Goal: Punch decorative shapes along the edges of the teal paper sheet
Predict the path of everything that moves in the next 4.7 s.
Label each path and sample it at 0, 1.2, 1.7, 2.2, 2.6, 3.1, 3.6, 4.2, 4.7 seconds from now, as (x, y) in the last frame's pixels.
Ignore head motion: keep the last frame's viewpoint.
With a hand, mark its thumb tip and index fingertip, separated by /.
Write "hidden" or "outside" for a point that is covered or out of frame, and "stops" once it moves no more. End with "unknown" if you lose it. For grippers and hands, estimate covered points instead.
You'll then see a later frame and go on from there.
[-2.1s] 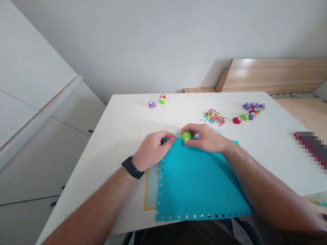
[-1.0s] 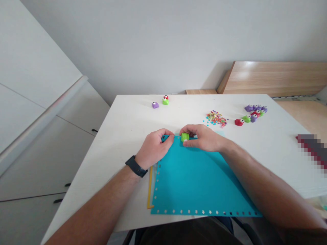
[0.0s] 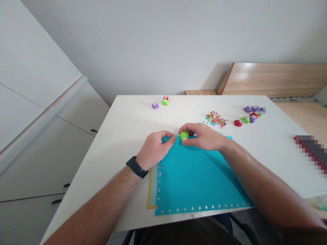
left hand: (177, 137)/(176, 138) (177, 139)/(176, 140) (184, 147)/(179, 135) (186, 149)/(182, 135) (186, 149)/(182, 136) (185, 149)/(181, 136) (181, 146)/(180, 137) (176, 142)/(178, 138) (176, 142)/(178, 138)

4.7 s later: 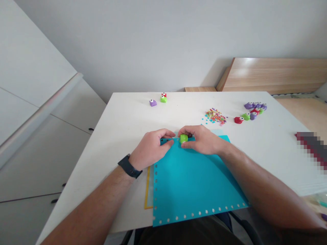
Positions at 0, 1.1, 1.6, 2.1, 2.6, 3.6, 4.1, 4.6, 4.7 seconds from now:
left hand: (174, 141)/(177, 136) (175, 141)/(177, 137) (187, 155)/(182, 133) (186, 151)/(182, 137) (185, 151)/(182, 138) (177, 144)/(177, 139) stops

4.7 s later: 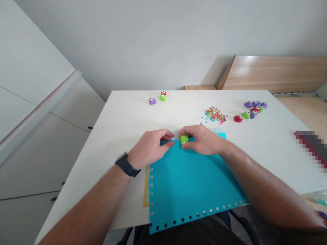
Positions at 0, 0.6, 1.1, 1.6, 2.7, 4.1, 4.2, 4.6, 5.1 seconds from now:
teal paper sheet: (191, 176) (191, 176) (190, 176) (190, 176) (188, 175) (186, 175) stops
left hand: (174, 142)/(176, 138) (175, 141)/(178, 144) (184, 151)/(179, 138) (186, 152)/(179, 138) (183, 151)/(180, 143) (172, 142)/(175, 139) (172, 142)/(176, 139) (172, 142)/(174, 139) (182, 146)/(181, 126)

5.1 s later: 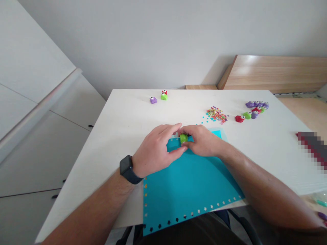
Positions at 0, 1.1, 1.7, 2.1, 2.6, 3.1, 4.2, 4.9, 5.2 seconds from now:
teal paper sheet: (186, 175) (185, 176) (184, 176) (184, 175) (183, 174) (183, 176) (182, 178) (180, 179) (180, 180)
left hand: (184, 146)/(183, 126) (185, 151)/(182, 140) (184, 149)/(181, 140) (181, 151)/(180, 134) (173, 141)/(177, 137) (173, 141)/(177, 139) (173, 141)/(177, 139) (185, 151)/(182, 137) (185, 153)/(181, 141)

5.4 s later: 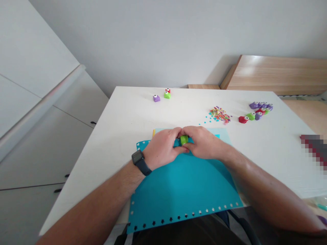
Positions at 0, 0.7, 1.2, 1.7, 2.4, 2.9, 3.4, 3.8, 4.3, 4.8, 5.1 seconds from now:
teal paper sheet: (182, 178) (183, 173) (183, 173) (180, 174) (178, 172) stops
green craft punch: (184, 140) (186, 136) (192, 127) (203, 116) (213, 111) (213, 113) (212, 116) (215, 112) (218, 111) (213, 114) (211, 116)
left hand: (188, 151)/(183, 139) (183, 147)/(182, 131) (177, 140)/(179, 131) stops
right hand: (186, 145)/(180, 140) (186, 144)/(181, 135) (192, 134)/(187, 124) (203, 113)/(199, 116) (215, 102)/(208, 116) (215, 111)/(212, 120) (213, 113)/(213, 122) (218, 106)/(212, 116) (225, 102)/(211, 115) (209, 115)/(208, 115) (207, 117)/(206, 119)

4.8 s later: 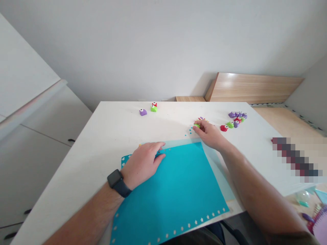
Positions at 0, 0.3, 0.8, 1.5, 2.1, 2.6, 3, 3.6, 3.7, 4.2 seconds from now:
green craft punch: (197, 126) (196, 127) (195, 129) (198, 126) (193, 130) (218, 116) (230, 118) (224, 125) stops
right hand: (194, 126)/(194, 126) (193, 128)/(192, 130) (193, 127)/(195, 131) (200, 118)/(197, 129) (195, 125)/(193, 131) (213, 117)/(217, 112) (226, 119)/(230, 116) (228, 118)/(227, 118) (226, 116)/(225, 117) (170, 119)/(171, 112)

